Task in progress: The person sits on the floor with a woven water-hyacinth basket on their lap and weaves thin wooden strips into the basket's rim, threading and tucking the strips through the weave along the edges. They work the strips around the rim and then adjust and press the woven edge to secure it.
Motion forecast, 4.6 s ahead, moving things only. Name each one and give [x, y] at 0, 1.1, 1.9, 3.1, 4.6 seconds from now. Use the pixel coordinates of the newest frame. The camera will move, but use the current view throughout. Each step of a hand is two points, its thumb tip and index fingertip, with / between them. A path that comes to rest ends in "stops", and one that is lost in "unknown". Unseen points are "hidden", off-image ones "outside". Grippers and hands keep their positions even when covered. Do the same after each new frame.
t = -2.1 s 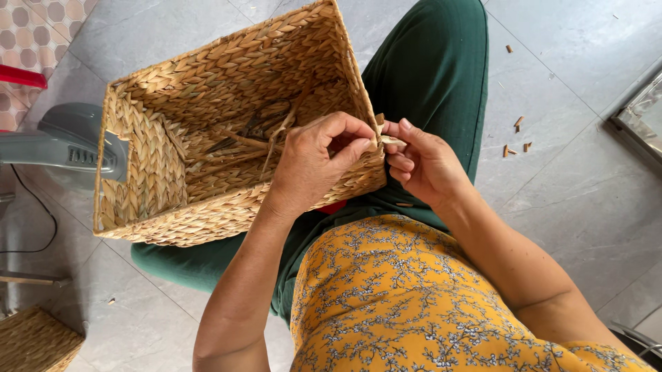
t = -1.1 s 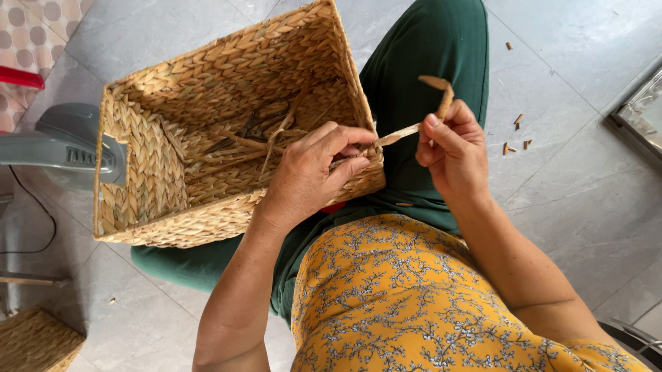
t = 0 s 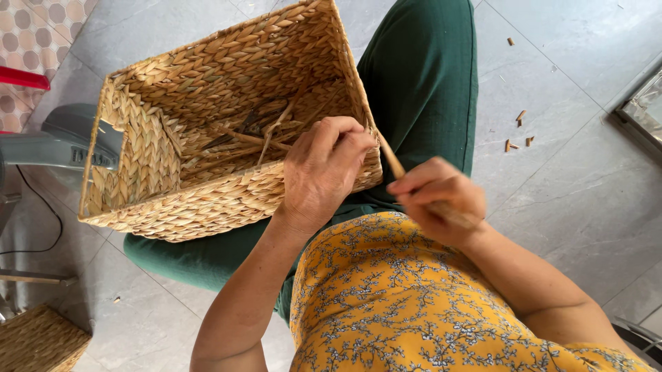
woven water-hyacinth basket: [233, 126] [226, 160] [210, 156] [200, 148] [193, 140]
thin dried weaving strip: [401, 174] [423, 171] [469, 94] [378, 93] [339, 88]
left hand: [367, 146]/[368, 137] [355, 118]/[349, 105] [385, 102]/[390, 73] [364, 106]/[360, 97] [302, 79]/[300, 85]
right hand: [403, 188]/[421, 189] [426, 180]/[425, 174] [515, 73]/[491, 71] [394, 105]/[413, 103] [399, 102]/[381, 84]

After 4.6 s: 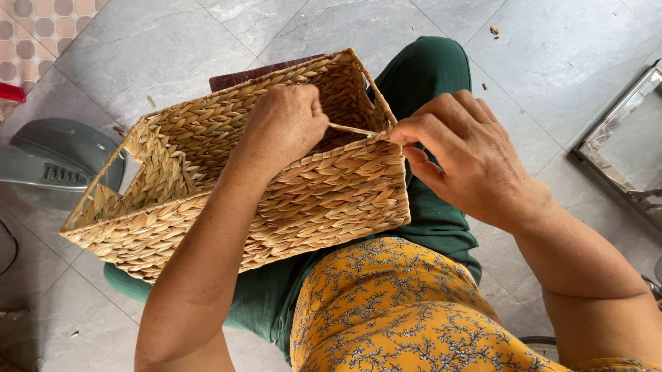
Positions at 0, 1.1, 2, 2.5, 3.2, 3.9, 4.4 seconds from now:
woven water-hyacinth basket: [243, 170] [242, 167] [239, 160] [235, 153] [230, 154] stops
thin dried weaving strip: [350, 129] [338, 138] [328, 100] [349, 140] [354, 147] [345, 150] [329, 169]
left hand: [318, 120]/[316, 124] [327, 142]/[326, 140] [296, 145]/[309, 136] [318, 176]/[345, 163] [322, 171]/[351, 162] [352, 164]/[356, 151] [309, 196]/[305, 197]
right hand: [412, 149]/[402, 135] [407, 128]/[396, 119] [323, 103]/[317, 100] [357, 123]/[348, 125] [364, 135]/[351, 140] [356, 148]/[348, 147] [370, 125]/[352, 120]

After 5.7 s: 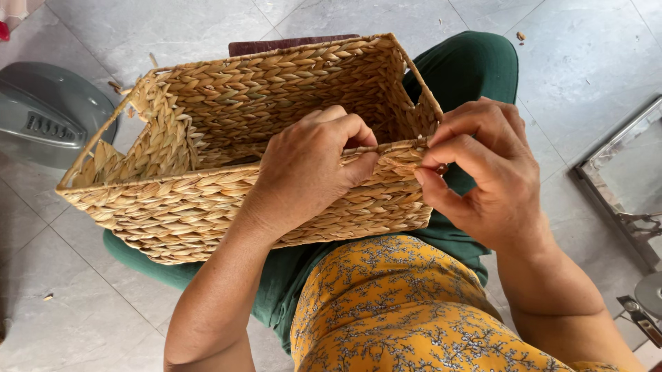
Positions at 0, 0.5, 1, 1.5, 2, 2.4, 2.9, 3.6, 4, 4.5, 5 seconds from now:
thin dried weaving strip: [398, 160] [391, 161] [389, 156] [389, 159] [371, 147] [356, 137] [329, 128] [354, 131] [359, 138] [356, 144] [351, 155]
left hand: [376, 154]/[364, 149] [372, 162]/[369, 152] [364, 150]/[371, 144] [374, 159]/[364, 152] [355, 140]/[365, 140] [338, 125]/[340, 131] [304, 119]/[300, 126] [329, 170]/[352, 150] [335, 166]/[354, 152] [353, 160]/[352, 150] [343, 168]/[338, 172]
right hand: [418, 165]/[433, 164] [412, 166]/[426, 167] [407, 163]/[420, 164] [408, 161]/[418, 166] [380, 156]/[396, 160] [381, 158]/[396, 147] [360, 129]/[352, 116] [363, 120]/[356, 117] [371, 129]/[363, 128] [363, 133]/[355, 133] [382, 148]/[370, 127]

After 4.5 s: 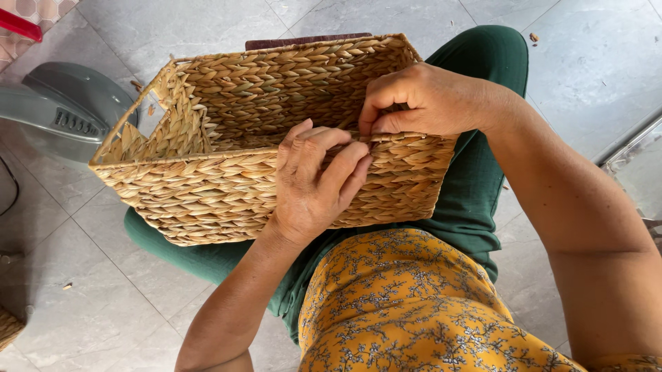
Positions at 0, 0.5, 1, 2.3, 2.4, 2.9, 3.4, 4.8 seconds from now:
woven water-hyacinth basket: [275, 141] [273, 141] [270, 143] [268, 140] [269, 140] [277, 139] [285, 138] [281, 116]
thin dried weaving strip: [366, 142] [361, 152] [351, 157] [361, 136] [361, 133] [355, 129] hidden hidden
left hand: [363, 158]/[362, 147] [352, 166]/[346, 169] [344, 160]/[337, 164] [348, 138]/[351, 129] [343, 128]/[353, 118] [341, 124]/[346, 124] [341, 130]/[346, 111] [309, 165]/[302, 144]
right hand: [374, 131]/[366, 131] [393, 146]/[381, 125] [366, 157]/[364, 142] [379, 140]/[388, 136] [375, 137]/[384, 132] [375, 136]/[387, 128] [468, 125]/[475, 97] [430, 131]/[421, 114]

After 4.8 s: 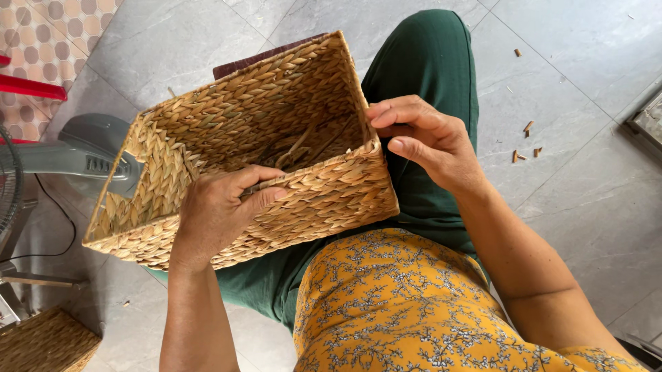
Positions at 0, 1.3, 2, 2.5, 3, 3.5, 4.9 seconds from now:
thin dried weaving strip: hidden hidden hidden [389, 157] [394, 161] [396, 170] [390, 166]
left hand: [285, 193]/[278, 173] [293, 209]/[285, 188] [299, 206]/[290, 185] [299, 207]/[291, 185] [298, 208]/[288, 186] [298, 209]/[290, 187] [379, 179]/[372, 157]
right hand: [390, 143]/[379, 129] [393, 168]/[387, 149] [389, 164]/[388, 159] [393, 160]/[397, 161] [402, 166]/[405, 150] [409, 173]/[407, 171] [410, 163]/[412, 177]

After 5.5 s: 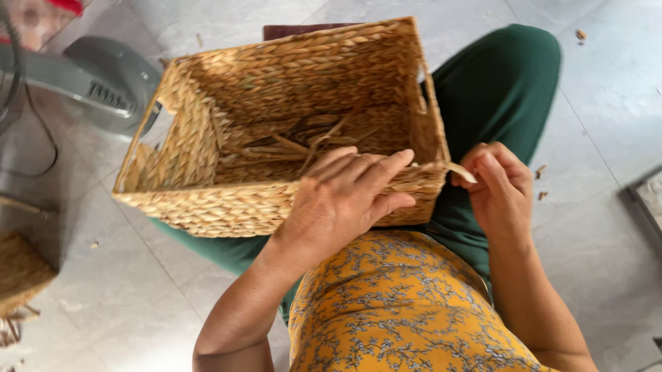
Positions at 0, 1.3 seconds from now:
woven water-hyacinth basket: [290, 129] [311, 90]
left hand: [403, 199]/[399, 150] [219, 142]/[199, 119]
right hand: [489, 155]/[476, 169] [453, 86]/[444, 63]

